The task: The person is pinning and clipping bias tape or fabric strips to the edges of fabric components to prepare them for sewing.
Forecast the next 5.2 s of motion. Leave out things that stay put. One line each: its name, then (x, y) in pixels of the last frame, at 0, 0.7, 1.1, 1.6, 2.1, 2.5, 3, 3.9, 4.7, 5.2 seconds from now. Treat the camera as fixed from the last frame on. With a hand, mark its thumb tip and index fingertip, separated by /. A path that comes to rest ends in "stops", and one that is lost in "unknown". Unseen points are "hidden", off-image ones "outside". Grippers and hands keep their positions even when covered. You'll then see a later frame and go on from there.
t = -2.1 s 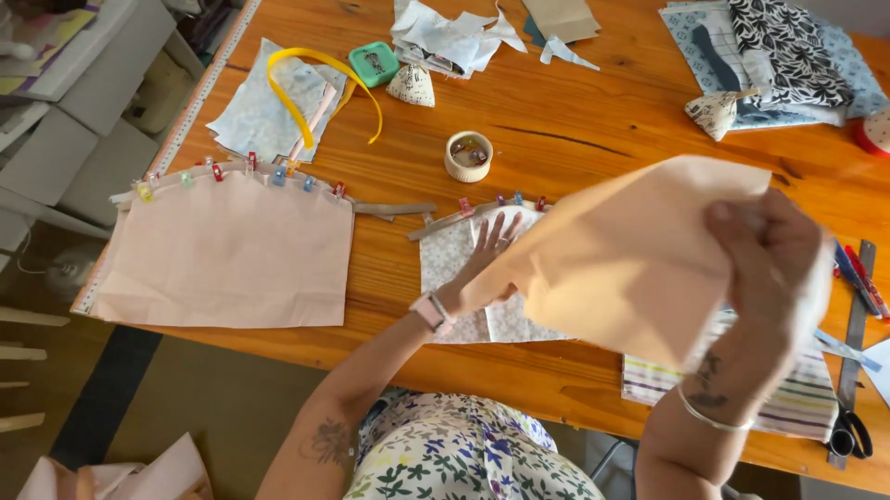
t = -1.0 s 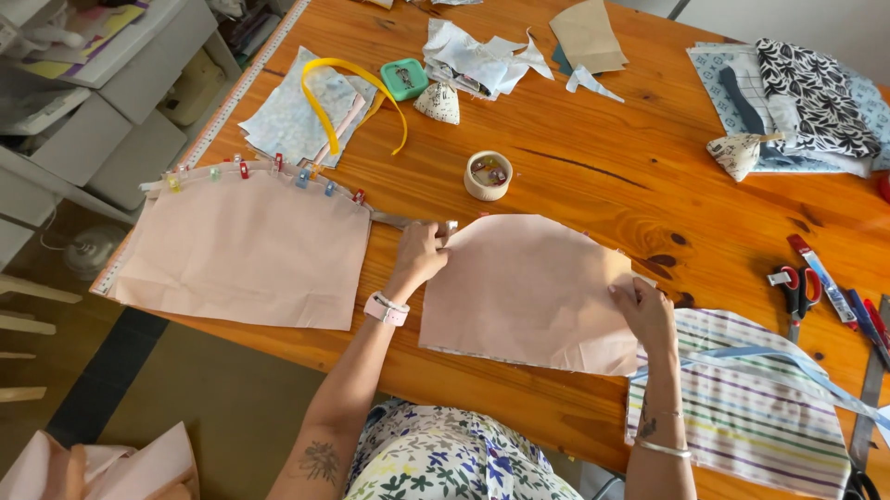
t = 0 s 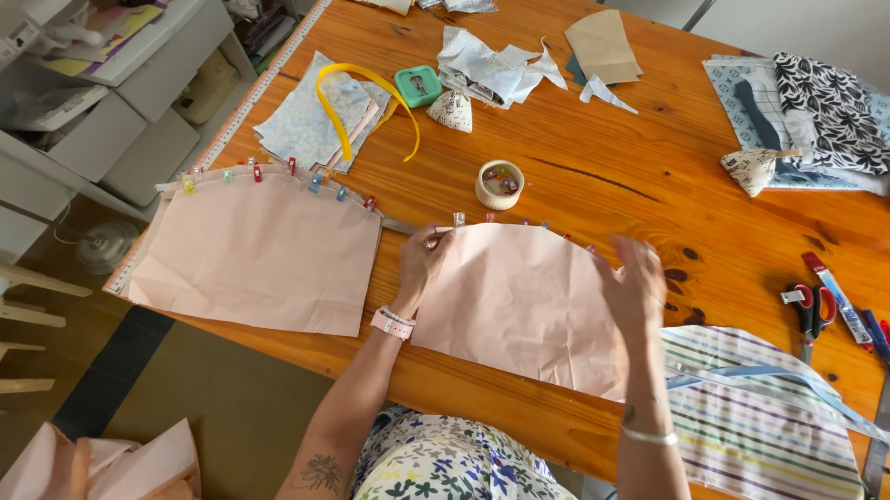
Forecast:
pink curved fabric panel: (520, 306) (508, 304) (507, 306) (509, 306) (506, 308) (497, 312) (499, 313) (499, 316) (504, 318) (504, 324)
clear sewing clip: (459, 218) (456, 214) (453, 220) (448, 225) (442, 256) stops
pink sewing clip: (489, 218) hidden hidden hidden (484, 217) (480, 227) (477, 232) (475, 241) hidden hidden
left hand: (458, 236)/(453, 233) (456, 236)/(453, 236) (459, 238)/(455, 240) (459, 238)/(452, 241) (456, 237)/(449, 232) (462, 244)/(460, 222) (465, 246)/(467, 245) (470, 251)/(468, 245) (499, 247)/(493, 245) (497, 253)/(498, 254)
right hand: (595, 256)/(613, 236) (457, 205)/(456, 198) (456, 214)/(457, 204) (450, 219)/(452, 211) (459, 235)/(455, 214) (471, 239)/(466, 224) (476, 231)/(470, 217) (471, 231)/(477, 220) (503, 235)/(497, 222) (502, 235)/(503, 223)

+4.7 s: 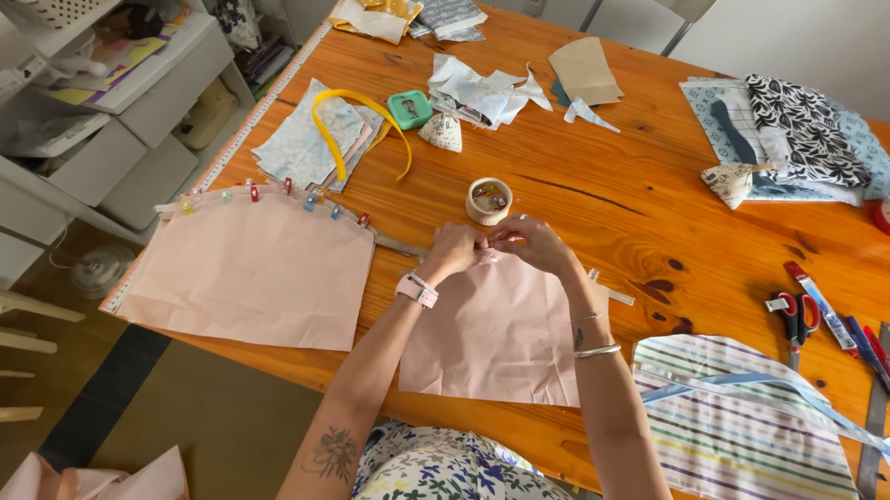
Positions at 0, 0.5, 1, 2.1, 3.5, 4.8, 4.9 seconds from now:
pink curved fabric panel: (498, 329) (498, 335) (500, 334) (503, 332) (508, 340) (503, 347) (502, 348)
left hand: (491, 259)/(485, 257) (489, 265)/(490, 267) (489, 262)/(488, 259) (508, 254)/(504, 253) (517, 262)/(513, 259) (530, 278)/(525, 248) (539, 280)/(534, 261)
right hand: (494, 247)/(488, 235) (493, 247)/(494, 236) (492, 245)/(495, 236) (510, 240)/(510, 234) (524, 250)/(524, 248) (541, 270)/(536, 259) (537, 272)/(535, 255)

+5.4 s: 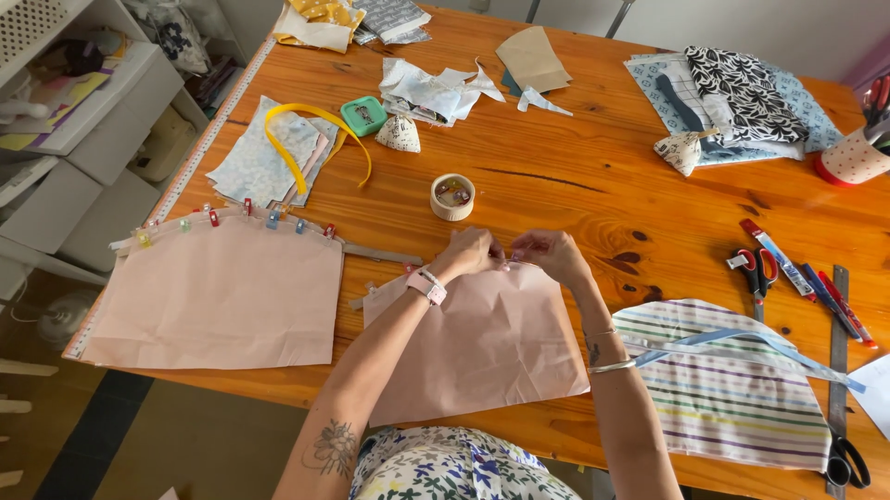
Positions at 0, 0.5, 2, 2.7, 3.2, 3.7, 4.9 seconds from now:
pink curved fabric panel: (480, 344) (480, 346) (478, 346) (476, 345) (477, 341) (481, 344) (192, 306)
grey tape strip: hidden hidden (558, 278) (557, 271) (543, 263) (537, 259) (340, 271)
left hand: (501, 263)/(501, 265) (497, 261)/(495, 269) (529, 275)/(528, 269) (531, 272)/(525, 267) (529, 261)/(528, 258) (535, 262)/(528, 246) (316, 264)/(289, 211)
right hand: (512, 257)/(511, 243) (513, 255)/(512, 245) (543, 266)/(545, 262) (544, 260)/(545, 251) (555, 268)/(553, 263) (541, 268)/(544, 260) (465, 253)/(471, 225)

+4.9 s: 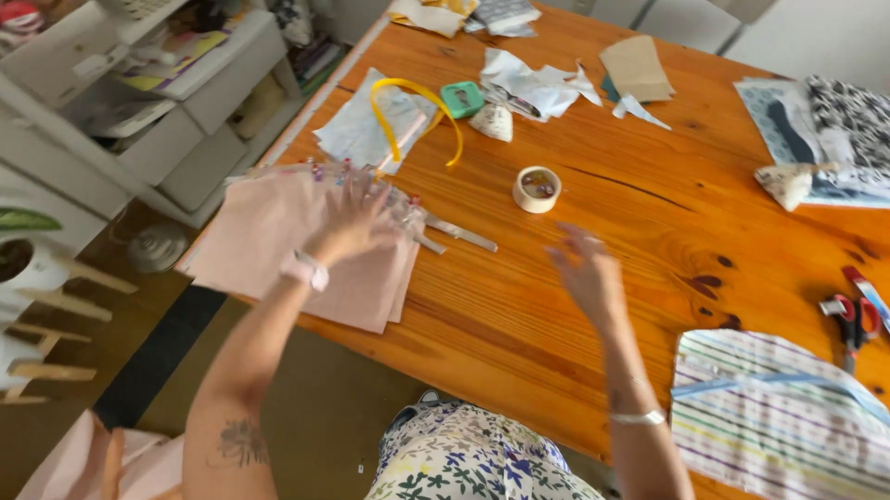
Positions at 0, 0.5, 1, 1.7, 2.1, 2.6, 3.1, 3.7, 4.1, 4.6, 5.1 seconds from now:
striped fabric panel: (776, 417) (682, 368) (599, 336) (593, 336) (583, 330) (586, 321) (574, 343) stops
light blue tape strip: (786, 379) (717, 322) (692, 299) (775, 272) (793, 266) stops
whitish grey tape strip: hidden hidden (710, 325) (767, 310) (738, 290) (738, 290) (738, 290) (640, 236) (608, 297) (624, 295) (608, 280)
left hand: (403, 234)/(392, 180) (577, 295)/(583, 257) (562, 288)/(581, 276) (541, 286)/(539, 263) (544, 281)/(550, 259) (539, 265)/(543, 256) (533, 262)/(543, 239) (603, 286)/(610, 232) (542, 293)/(535, 302) (517, 276)/(514, 273) (500, 284)/(504, 272)
right hand: (550, 250)/(562, 224) (631, 357)/(631, 337) (609, 311)/(609, 294) (695, 265)/(705, 255) (617, 292)/(633, 269) (682, 292)/(669, 277) (818, 435)/(807, 391) (654, 267)/(651, 258) (656, 307)/(658, 300) (529, 273)/(526, 270) (517, 266)/(517, 261)

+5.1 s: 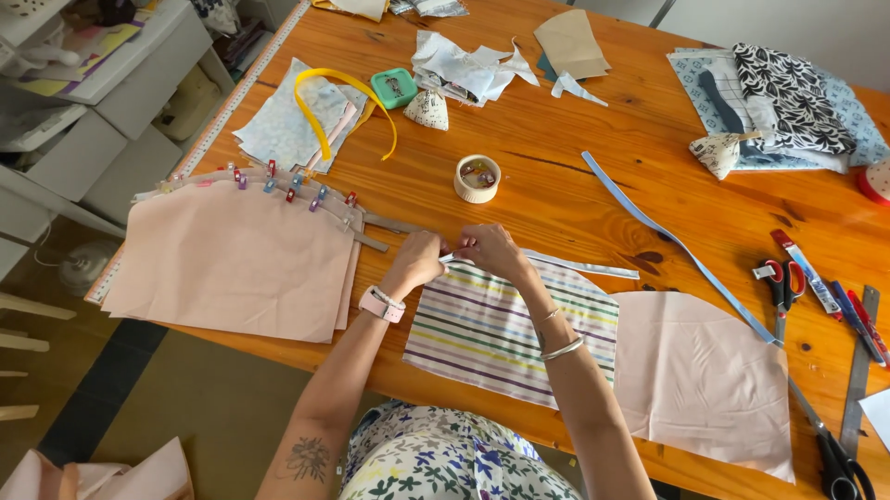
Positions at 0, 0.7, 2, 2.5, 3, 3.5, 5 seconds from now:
light blue tape strip: (673, 237) (673, 237) (673, 237) (673, 237) (673, 237) (668, 234) (572, 273)
whitish grey tape strip: (545, 260) (555, 251) (541, 252) (542, 252) (543, 253) (641, 235) (635, 233)
left hand: (442, 273)/(446, 261) (473, 259)/(480, 271) (447, 259)/(444, 246) (444, 258)/(444, 250) (444, 252)/(446, 246) (447, 260)/(447, 245) (459, 259)/(457, 254)
right hand: (457, 253)/(457, 248) (682, 201)/(656, 209) (463, 242)/(462, 238) (462, 244)/(462, 241) (461, 243)/(459, 242) (612, 202)/(625, 197) (469, 261)/(460, 254)

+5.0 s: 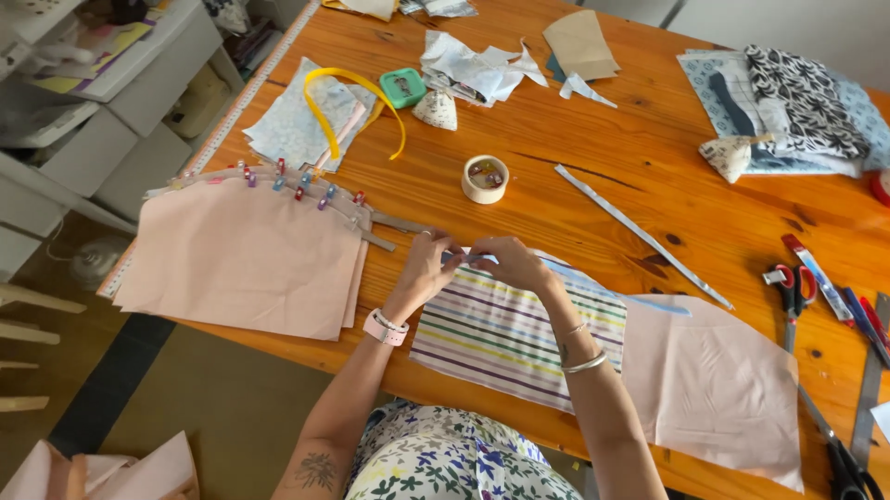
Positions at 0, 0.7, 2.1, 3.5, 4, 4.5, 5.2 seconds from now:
striped fabric panel: (517, 333) (515, 332) (511, 326) (497, 329) stops
light blue tape strip: (577, 275) (569, 267) (556, 263) (581, 278) (578, 276) (576, 271) (590, 279)
left hand: (463, 260)/(461, 255) (454, 264)/(452, 253) (454, 256)/(455, 248) (463, 254)/(461, 232) (472, 256)/(472, 248) stops
right hand: (473, 262)/(465, 255) (469, 256)/(471, 252) (489, 174)/(498, 168) (486, 254)/(485, 238) (491, 209)/(489, 201) (478, 174)/(483, 169) (482, 230)/(478, 226)

